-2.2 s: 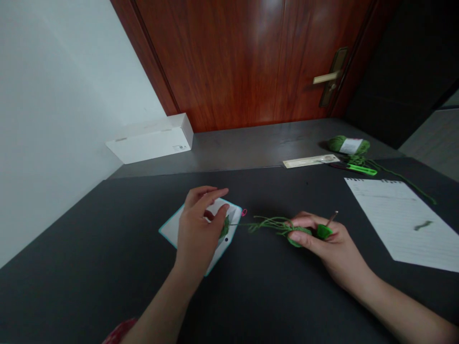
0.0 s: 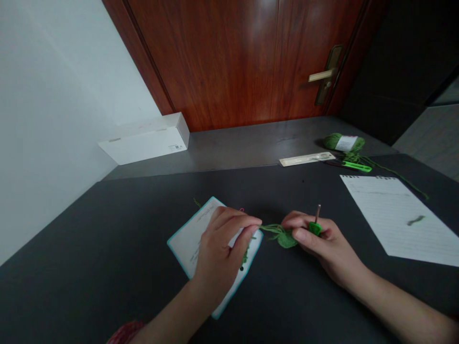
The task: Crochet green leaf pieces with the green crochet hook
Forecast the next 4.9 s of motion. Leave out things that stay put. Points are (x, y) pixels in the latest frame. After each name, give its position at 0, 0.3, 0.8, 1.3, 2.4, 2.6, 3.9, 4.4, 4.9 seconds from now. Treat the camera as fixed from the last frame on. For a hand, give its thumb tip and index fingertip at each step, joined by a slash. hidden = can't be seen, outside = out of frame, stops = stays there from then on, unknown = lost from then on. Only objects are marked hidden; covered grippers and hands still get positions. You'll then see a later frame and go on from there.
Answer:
green-handled crochet hook: (315, 228) (315, 227) (305, 224) (308, 231) (312, 227) (314, 220) (284, 228) (267, 219) (296, 204)
green crocheted leaf: (287, 239) (290, 251) (290, 257) (289, 260) (298, 255) (301, 251) (270, 212) (236, 199) (249, 209)
white pouch with teal border: (214, 254) (214, 254) (214, 254) (214, 254) (214, 254) (214, 254) (214, 254) (212, 266) (212, 235)
left hand: (253, 226)/(263, 226) (259, 232)/(270, 231) (261, 236)/(273, 236) (261, 233)/(271, 231) (257, 238)/(267, 229) (259, 234)/(267, 225) (235, 206)/(235, 204) (205, 203)/(199, 195) (226, 205)/(227, 205)
right hand: (290, 234)/(283, 235) (285, 237)/(290, 247) (281, 236)/(281, 241) (279, 238)/(276, 251) (280, 232)/(278, 234) (285, 223)/(281, 228) (265, 242)/(255, 230) (245, 229)/(256, 241) (271, 204)/(265, 197)

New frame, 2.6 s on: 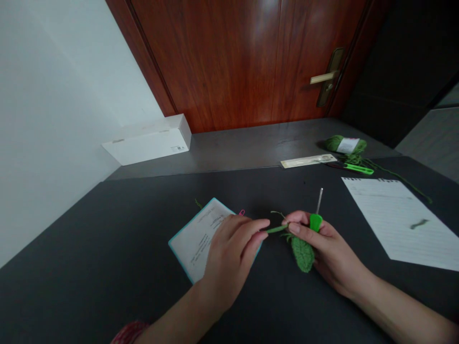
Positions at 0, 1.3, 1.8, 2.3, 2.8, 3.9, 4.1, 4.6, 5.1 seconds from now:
green-handled crochet hook: (316, 223) (286, 230) (269, 221) (298, 206) (313, 208) (305, 216) (309, 206) (298, 216) (318, 227)
green crocheted leaf: (303, 253) (272, 214) (238, 200) (251, 211) (276, 210) (277, 222) (262, 220) (248, 215) (255, 218)
white pouch with teal border: (214, 254) (214, 254) (215, 266) (216, 237) stops
left hand: (260, 235)/(269, 227) (237, 208)/(237, 205) (207, 204)/(202, 197) (228, 207)/(229, 206) (254, 222)/(256, 225) (269, 236)/(278, 246) (267, 236)/(277, 245) (256, 240)/(264, 248) (261, 238)/(269, 247)
right hand: (287, 225)/(283, 229) (266, 243)/(256, 231) (247, 230)/(257, 242) (273, 206)/(267, 199) (275, 212)/(277, 204) (275, 220)/(273, 219) (283, 205)/(264, 205) (269, 219)/(270, 227) (271, 234)/(268, 218)

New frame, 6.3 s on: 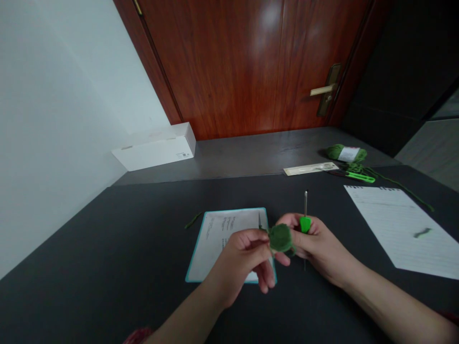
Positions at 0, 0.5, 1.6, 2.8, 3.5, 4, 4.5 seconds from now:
green-handled crochet hook: (306, 225) (295, 223) (297, 222) (306, 229) (309, 223) (307, 220) (323, 216)
green crocheted leaf: (280, 238) (278, 249) (236, 228) (265, 241) (258, 235) (241, 227) (257, 236)
left hand: (279, 245)/(284, 250) (266, 252)/(269, 211) (239, 227)/(249, 213) (267, 244)/(271, 223) (264, 231)/(259, 208) (241, 224)/(244, 197) (260, 232)/(258, 209)
right hand: (277, 231)/(281, 242) (276, 234)/(281, 241) (276, 230)/(277, 233) (274, 240)/(273, 233) (282, 230)/(273, 221) (282, 221)/(281, 235) (289, 223)/(280, 206)

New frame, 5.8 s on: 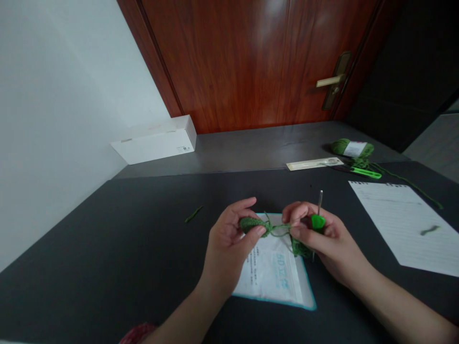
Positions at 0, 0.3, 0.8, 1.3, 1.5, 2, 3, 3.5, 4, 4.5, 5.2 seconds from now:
green-handled crochet hook: (318, 223) (318, 229) (324, 227) (318, 226) (314, 221) (320, 219) (309, 218) (315, 214) (315, 236) (310, 241) (309, 233)
green crocheted leaf: (254, 226) (253, 225) (262, 234) (262, 233) (259, 234) (238, 211) (220, 198) (250, 209) (269, 221) stops
left hand: (266, 228)/(257, 202) (264, 227)/(257, 201) (276, 243)/(268, 203) (274, 245)/(271, 209) (263, 241)/(270, 210) (243, 213)/(240, 193) (217, 203)/(222, 184) (254, 219)/(254, 212) (271, 230)/(269, 243) (275, 230)/(274, 233) (278, 231)/(275, 236)
right hand: (287, 231)/(295, 230) (284, 237)/(291, 232) (289, 230)/(289, 230) (286, 226)/(287, 229) (284, 218)/(285, 219) (306, 205)/(292, 198) (286, 212)/(280, 223) (289, 210)/(284, 203) (282, 242)/(278, 236) (278, 239)/(278, 243) (283, 236)/(287, 239)

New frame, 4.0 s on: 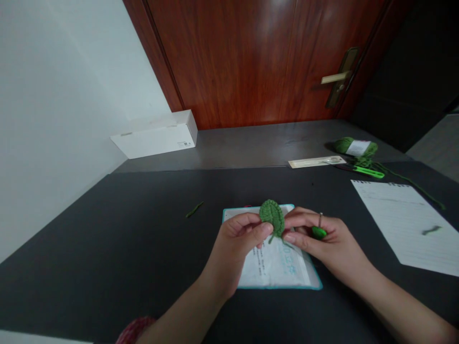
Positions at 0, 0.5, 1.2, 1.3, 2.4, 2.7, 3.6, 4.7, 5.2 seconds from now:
green-handled crochet hook: (319, 232) (313, 238) (312, 229) (312, 229) (310, 227) (309, 223) (308, 225) (309, 222) (339, 200)
green crocheted leaf: (272, 217) (272, 215) (274, 217) (276, 218) (268, 214) (263, 212) (256, 209) (228, 195) (181, 185)
left hand: (274, 226)/(271, 239) (278, 226)/(277, 229) (280, 227)/(277, 232) (281, 229)/(280, 232) (272, 220)/(274, 228) (271, 220)/(270, 228) (263, 216)/(260, 219) (232, 200)/(230, 204) (184, 190)/(182, 188)
right hand: (284, 238)/(280, 232) (280, 235)/(281, 239) (285, 232)/(290, 235) (287, 232)/(290, 233) (279, 230)/(284, 235) (283, 229)/(288, 232) (283, 228)/(288, 232) (283, 219)/(284, 224) (316, 191)/(310, 195)

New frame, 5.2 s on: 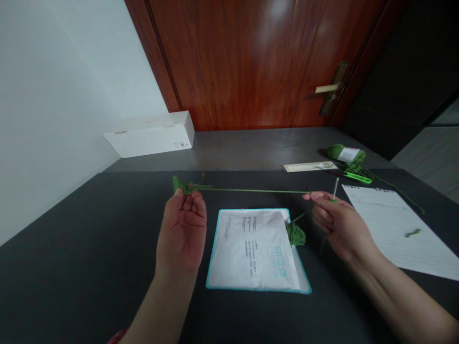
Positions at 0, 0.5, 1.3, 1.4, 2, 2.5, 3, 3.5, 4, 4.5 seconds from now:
green-handled crochet hook: (332, 204) (342, 213) (305, 235) (306, 234) (314, 235) (309, 231) (342, 223) (308, 232) (313, 235) (301, 239)
green crocheted leaf: (179, 185) (234, 199) (269, 218) (272, 219) (271, 220) (259, 212) (257, 209) (267, 220) stops
left hand: (182, 191)/(180, 189) (238, 206)/(236, 211) (273, 227)/(271, 230) (278, 231)/(276, 230) (281, 232)/(278, 232) (269, 224)/(265, 222) (265, 221)/(263, 224) (275, 229)/(276, 232) (278, 231)/(280, 234) (275, 229)/(274, 231)
right hand: (311, 194)/(305, 198) (309, 201)/(308, 187) (276, 237)/(280, 246) (277, 238)/(285, 245) (292, 242)/(297, 246) (284, 232)/(284, 237) (300, 213)/(299, 203) (280, 229)/(282, 244) (284, 229)/(285, 240) (274, 237)/(282, 254)

